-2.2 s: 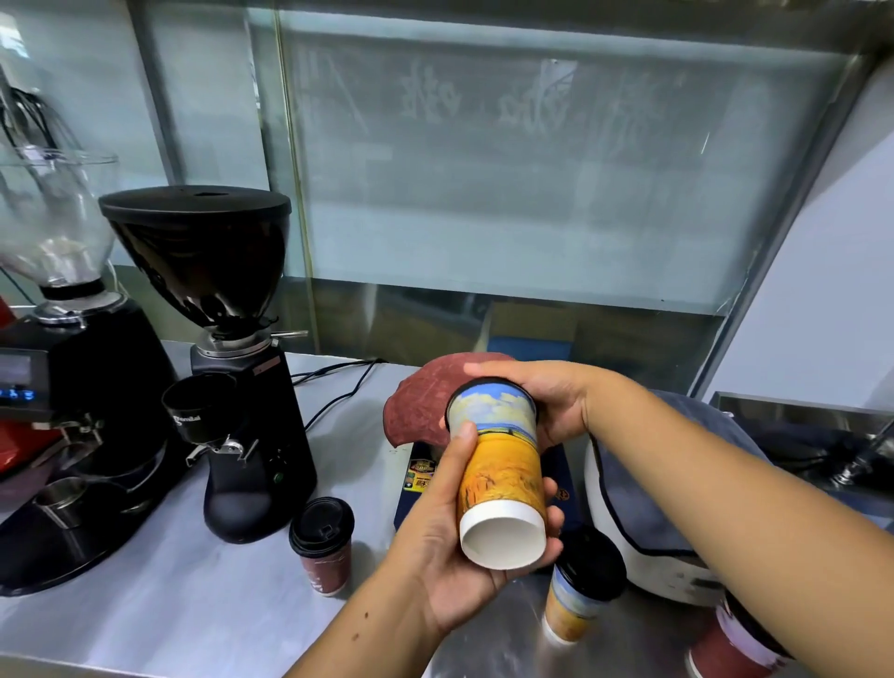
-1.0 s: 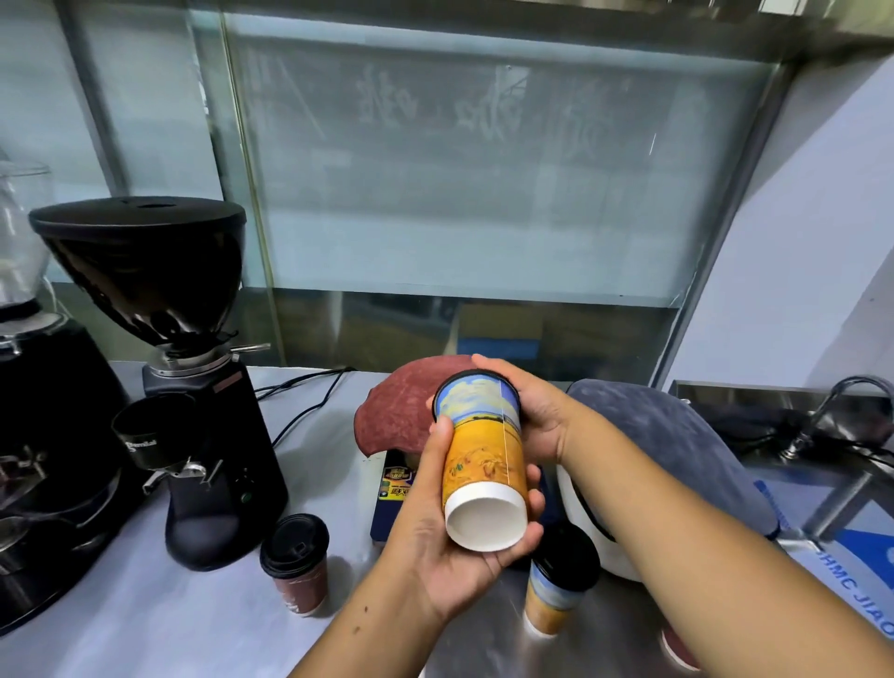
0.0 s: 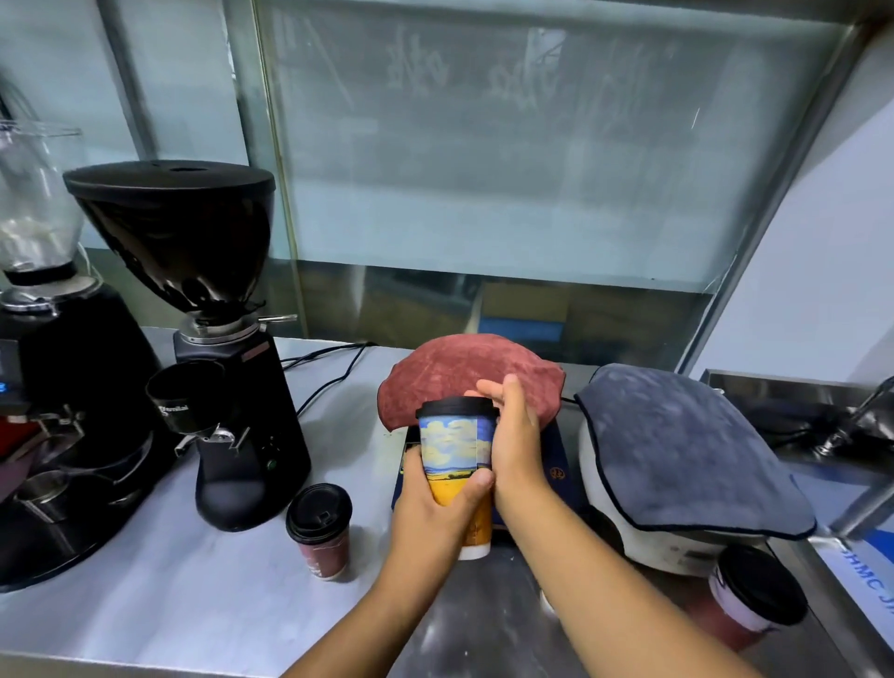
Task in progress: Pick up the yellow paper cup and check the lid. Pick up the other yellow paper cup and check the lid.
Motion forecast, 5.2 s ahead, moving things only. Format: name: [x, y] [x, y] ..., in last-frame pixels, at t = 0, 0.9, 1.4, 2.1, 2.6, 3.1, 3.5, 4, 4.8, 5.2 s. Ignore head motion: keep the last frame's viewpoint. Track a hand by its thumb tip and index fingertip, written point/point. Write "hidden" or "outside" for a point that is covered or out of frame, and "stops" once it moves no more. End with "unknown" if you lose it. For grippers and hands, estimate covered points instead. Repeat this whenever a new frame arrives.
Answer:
short yellow and blue paper cup with black lid: [457, 472] [430, 534] [428, 540] [429, 547] stops
tall yellow and blue paper cup with black lid: [578, 565] [578, 565] [578, 565] [578, 565] [578, 565] [578, 565] [578, 565] [578, 565] [574, 551] [615, 518]
left hand: [491, 474]/[456, 446] [440, 579]/[427, 518] [430, 593]/[426, 536] [429, 599]/[413, 547] outside/[389, 637] outside/[446, 673] outside/[521, 639] [563, 611]/[539, 550] [593, 593]/[575, 538] [646, 537]/[608, 488]
right hand: [503, 378]/[468, 385] [438, 540]/[439, 509] [432, 540]/[433, 520] [403, 631]/[416, 597] outside outside outside/[643, 638] [606, 572]/[602, 499] [563, 524]/[559, 471] [584, 442]/[569, 422]

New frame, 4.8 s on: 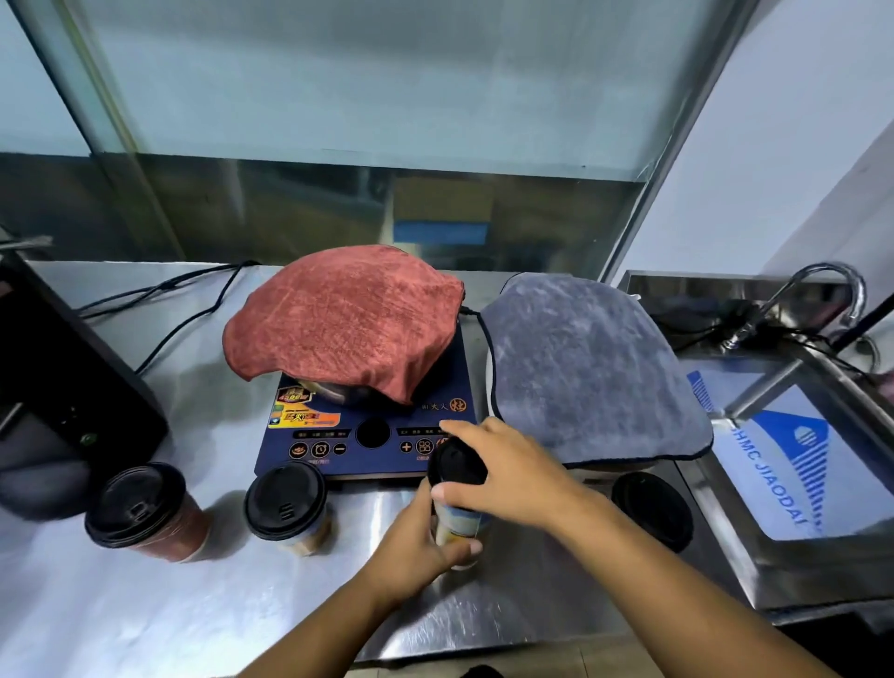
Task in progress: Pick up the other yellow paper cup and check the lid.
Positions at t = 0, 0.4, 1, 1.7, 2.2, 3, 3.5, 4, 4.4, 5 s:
tall yellow and blue paper cup with black lid: [458, 503] [493, 477] [527, 422] [524, 414] [523, 416] [468, 501] [455, 508] [454, 514] [452, 517] [465, 498]
left hand: [478, 544]/[463, 484] [523, 503]/[488, 441] [571, 401]/[544, 410] [562, 377]/[564, 408] [560, 387]/[562, 410] [488, 528]/[481, 474] [478, 542]/[457, 491] [476, 532]/[467, 511] [474, 528]/[468, 501] [468, 547]/[463, 484]
right hand: [433, 490]/[442, 416] [447, 397]/[445, 362] [457, 269]/[454, 334] [440, 316]/[452, 355] [446, 320]/[457, 355] [418, 445]/[422, 438] [399, 463]/[427, 454] [416, 443]/[432, 450] [426, 438]/[437, 451] [439, 413]/[434, 439]

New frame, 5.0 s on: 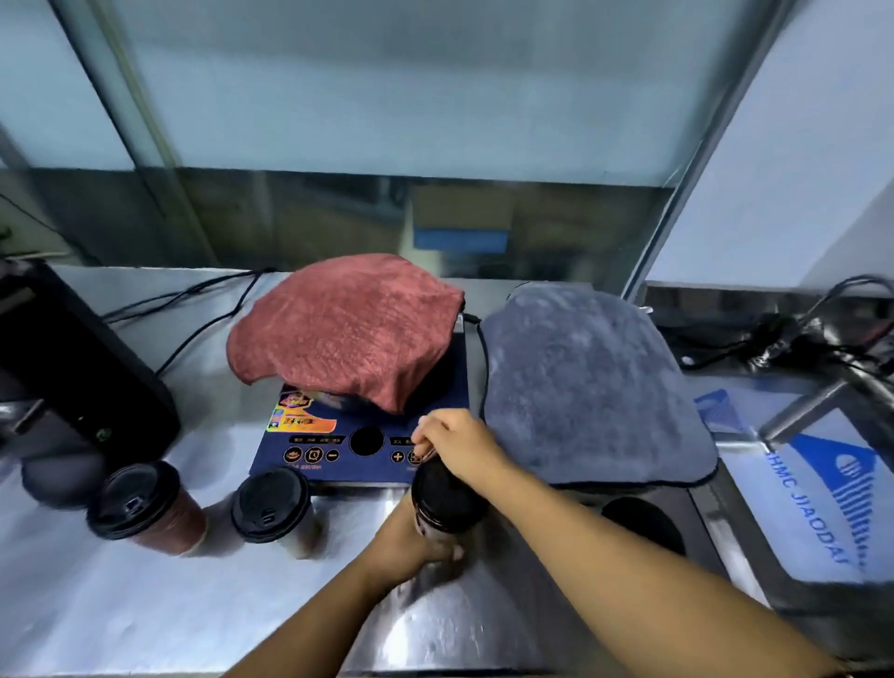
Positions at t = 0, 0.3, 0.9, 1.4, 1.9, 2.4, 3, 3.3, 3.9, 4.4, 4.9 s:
tall yellow and blue paper cup with black lid: [448, 509] [456, 523] [477, 517] [479, 458] [455, 444] [455, 454] [447, 427] [465, 438] [430, 417] [440, 438] [456, 431]
left hand: [448, 559]/[449, 494] [465, 570]/[464, 499] [508, 523]/[510, 480] [480, 377]/[505, 347] [413, 379]/[441, 347] [456, 399]/[451, 412] [434, 364]/[490, 397] [482, 374]/[476, 392] [398, 360]/[499, 403] [446, 392]/[484, 414] [445, 367]/[499, 395]
right hand: [423, 421]/[417, 447] [434, 419]/[417, 430] [437, 357]/[408, 379] [418, 309]/[408, 361] [403, 302]/[411, 347] [385, 313]/[404, 343] [417, 271]/[407, 337] [382, 307]/[407, 350] [412, 277]/[382, 305] [376, 297]/[383, 315] [403, 308]/[408, 325]

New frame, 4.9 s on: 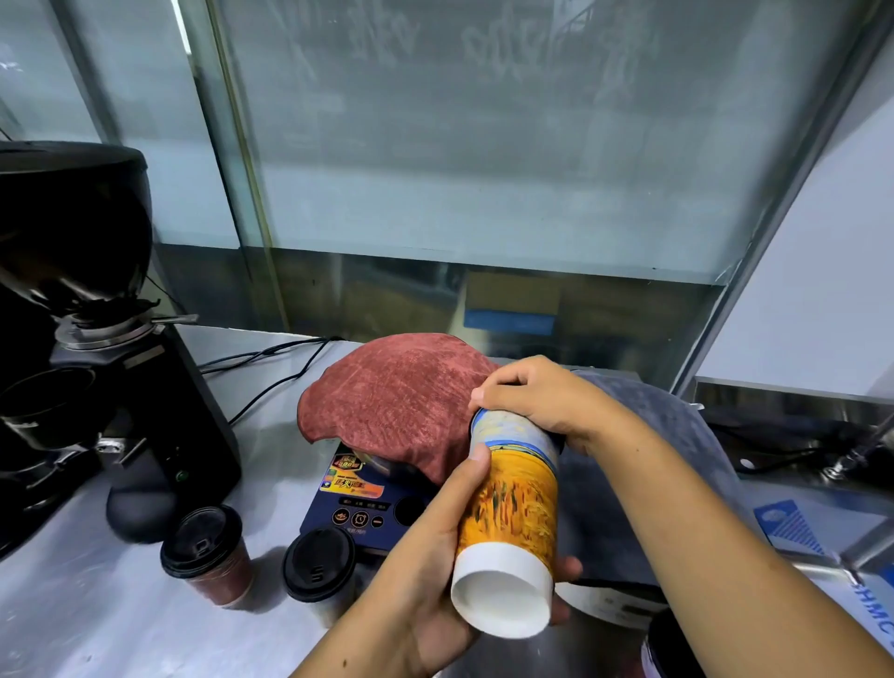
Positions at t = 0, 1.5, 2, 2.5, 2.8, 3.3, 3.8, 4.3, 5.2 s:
tall yellow and blue paper cup with black lid: [510, 510] hidden [543, 548] [538, 549] [521, 508] [513, 516] [525, 527] [500, 528] [466, 604]
right hand: [468, 393]/[470, 408] [487, 375]/[490, 390] [466, 448]/[494, 449] [476, 434]/[505, 443] [471, 373]/[467, 398] [520, 369]/[485, 383] [474, 379]/[483, 398] [461, 426]/[464, 438] [474, 600]/[460, 591]

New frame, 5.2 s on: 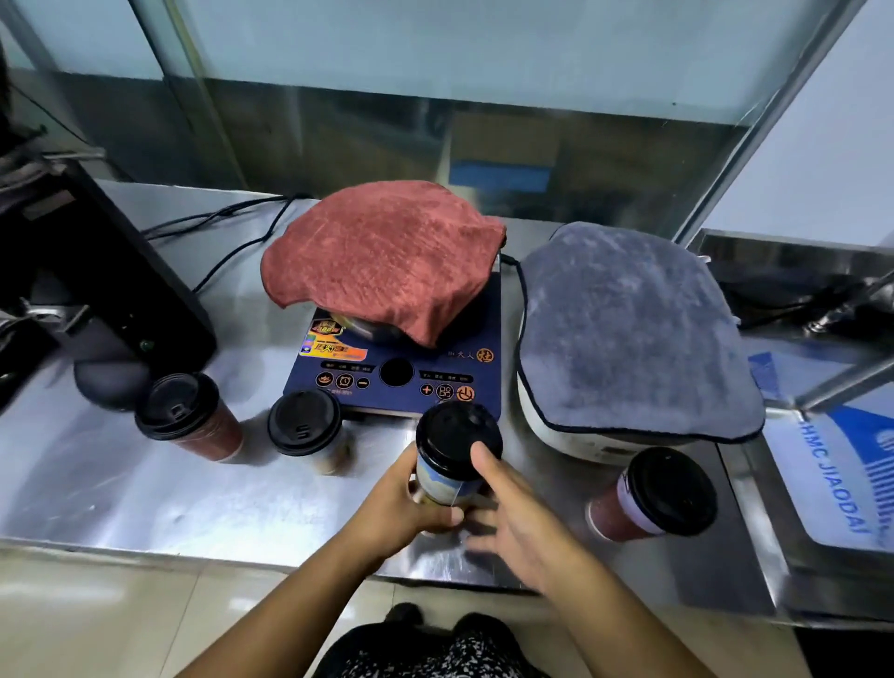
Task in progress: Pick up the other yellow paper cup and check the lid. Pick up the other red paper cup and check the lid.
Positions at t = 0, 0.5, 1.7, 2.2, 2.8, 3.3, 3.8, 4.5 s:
tall yellow and blue paper cup with black lid: [454, 456] [437, 442] [434, 431] [431, 429] stops
left hand: [456, 521]/[450, 454] [445, 489]/[434, 431] [441, 473]/[426, 431] [437, 464]/[428, 426] [431, 494]/[407, 455] [492, 615]/[453, 548] [605, 653]/[567, 561] [620, 552]/[593, 471]
right hand: [462, 453]/[449, 445] [441, 442]/[438, 423] [431, 429]/[433, 428] [428, 436]/[447, 410] [428, 495]/[459, 451] [534, 625]/[552, 573] [701, 671]/[701, 608] [705, 546]/[707, 451]

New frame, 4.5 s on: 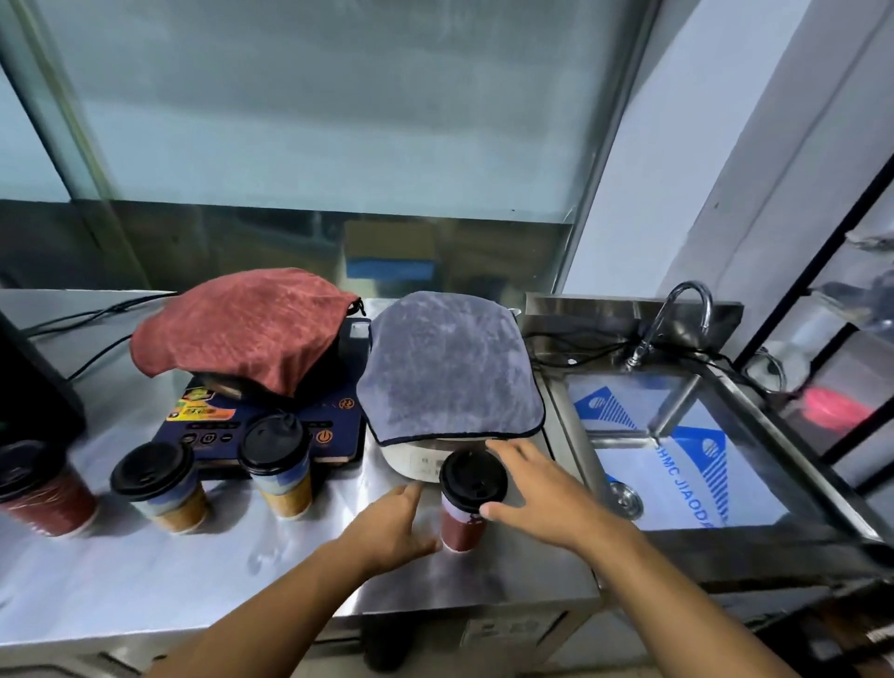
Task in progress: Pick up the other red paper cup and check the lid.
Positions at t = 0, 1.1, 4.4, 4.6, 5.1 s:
tall red and lilac paper cup with black lid: [468, 500] [463, 511] [363, 463] [353, 459] [344, 442]
left hand: [441, 539]/[426, 479] [476, 554]/[460, 489] [384, 419]/[398, 405] [371, 421]/[366, 366] [393, 425]/[334, 341]
right hand: [479, 504]/[485, 434] [460, 514]/[470, 449] [368, 325]/[330, 334] [353, 331]/[316, 333] [293, 355]/[293, 341]

